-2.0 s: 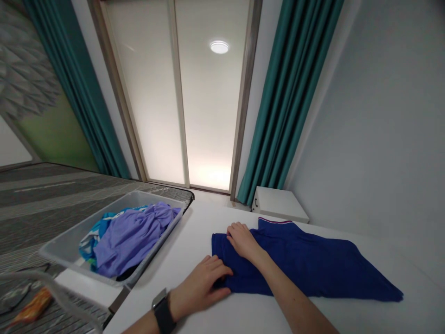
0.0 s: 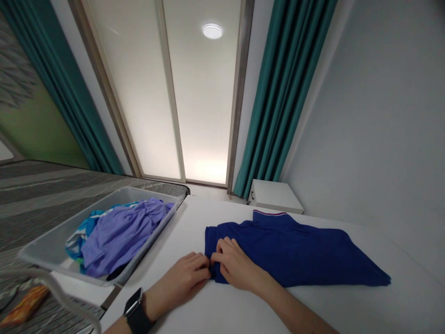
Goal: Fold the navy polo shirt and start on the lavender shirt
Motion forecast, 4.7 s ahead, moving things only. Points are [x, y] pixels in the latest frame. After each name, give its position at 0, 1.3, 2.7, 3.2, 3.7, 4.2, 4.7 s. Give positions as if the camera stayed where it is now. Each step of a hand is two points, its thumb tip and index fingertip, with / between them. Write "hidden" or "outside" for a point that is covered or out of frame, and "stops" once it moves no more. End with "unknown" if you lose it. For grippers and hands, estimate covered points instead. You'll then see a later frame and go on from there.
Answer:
navy polo shirt: [284, 251] [281, 253] [256, 251] [251, 247] [251, 249] [247, 247] [241, 243]
left hand: [208, 276]/[209, 284] [196, 269]/[199, 277] [219, 252]/[222, 233] [215, 247]/[218, 230] [219, 244]/[225, 229] [268, 259]/[279, 252] [317, 250]/[320, 243]
right hand: [223, 262]/[216, 266] [223, 264]/[218, 247] [249, 256]/[246, 239] [255, 254]/[251, 237] [279, 266]/[276, 247] [325, 262]/[308, 244] [355, 281]/[337, 269]

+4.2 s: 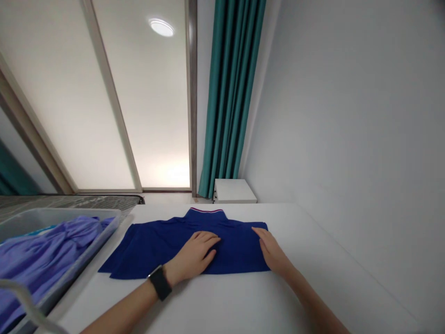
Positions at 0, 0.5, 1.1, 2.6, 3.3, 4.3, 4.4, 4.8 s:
left hand: [215, 250]/[225, 241] [256, 231]/[260, 225] [255, 224]/[256, 225] [252, 225]/[253, 225] [249, 223]/[251, 224] [158, 229]/[161, 224] [157, 229]/[161, 223] [158, 229]/[167, 221]
right hand: [261, 239]/[250, 228] [279, 247]/[270, 242] [279, 240]/[272, 233] [267, 232]/[260, 224] [259, 239]/[252, 231] [255, 230]/[254, 230] [251, 225]/[249, 221] [240, 226]/[239, 223]

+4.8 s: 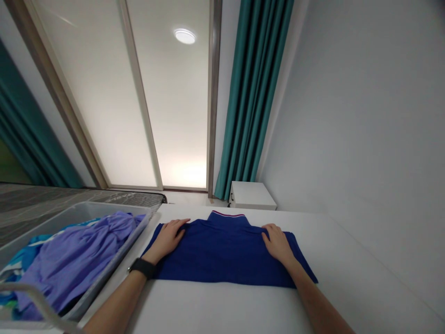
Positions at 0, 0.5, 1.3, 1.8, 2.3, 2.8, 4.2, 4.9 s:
left hand: [183, 229]/[190, 221] [185, 230]/[191, 223] [208, 219]/[207, 214] [211, 223]/[211, 215] [208, 222]/[215, 217] [193, 261]/[208, 249] [231, 228]/[224, 226] [209, 222]/[204, 227]
right hand: [264, 233]/[261, 230] [263, 234]/[258, 226] [244, 221]/[245, 217] [245, 226]/[245, 224] [255, 232]/[252, 215] [265, 266]/[250, 251] [234, 230]/[234, 228] [248, 225]/[249, 231]

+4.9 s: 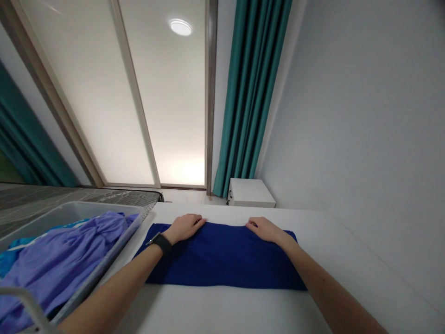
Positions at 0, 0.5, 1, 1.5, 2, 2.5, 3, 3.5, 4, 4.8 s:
left hand: [205, 221]/[201, 226] [199, 223]/[193, 229] [215, 226]/[212, 230] [196, 222]/[193, 226] [184, 223]/[183, 228] [178, 226]/[177, 227] [176, 226]/[175, 229] [172, 223]/[171, 226] [165, 219]/[163, 222] [157, 233]/[159, 228]
right hand: [246, 224]/[248, 230] [251, 228]/[257, 236] [237, 228]/[238, 233] [256, 219]/[255, 224] [262, 226]/[260, 228] [274, 226]/[273, 233] [277, 228]/[274, 230] [275, 227]/[271, 225] [241, 245]/[239, 232] [241, 246]/[239, 232]

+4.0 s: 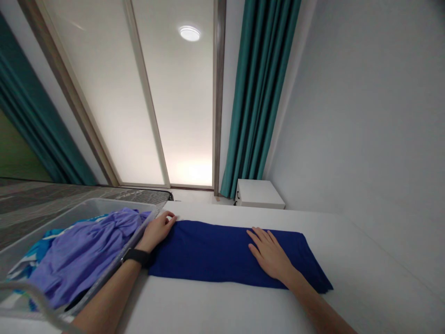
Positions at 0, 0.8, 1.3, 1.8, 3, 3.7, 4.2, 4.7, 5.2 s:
left hand: [176, 217]/[174, 219] [168, 229]/[170, 225] [166, 232]/[170, 230] [163, 234]/[172, 229] [160, 250]/[164, 244] [214, 250]/[217, 231] [220, 251]/[221, 232] [212, 246]/[213, 228] [183, 238]/[183, 225]
right hand: [249, 244]/[247, 232] [249, 246]/[247, 232] [249, 244]/[250, 231] [204, 257]/[207, 235] [210, 250]/[213, 231] [223, 245]/[226, 228] [249, 244]/[253, 229] [272, 246]/[271, 232] [274, 245]/[278, 232]

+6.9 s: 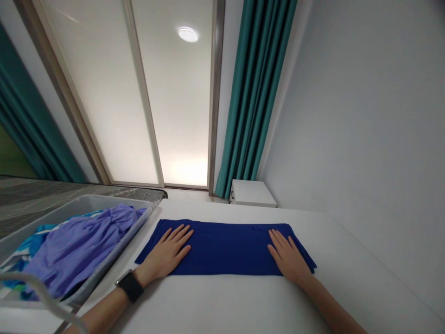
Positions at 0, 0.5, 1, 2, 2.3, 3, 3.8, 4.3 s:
navy polo shirt: [226, 248] [227, 250] [227, 253] [229, 256] [231, 257] [232, 254] [233, 258] [235, 262]
left hand: [190, 248]/[195, 232] [202, 256]/[217, 241] [206, 274]/[219, 254] [227, 297]/[233, 266] [224, 298]/[240, 271] [242, 298]/[245, 262] [215, 257]/[222, 239] [209, 255]/[217, 252]
right hand: [269, 247]/[267, 232] [242, 241]/[248, 228] [234, 245]/[237, 228] [237, 221]/[241, 212] [237, 224]/[244, 216] [224, 220]/[227, 209] [223, 227]/[222, 216] [221, 270]/[221, 247]

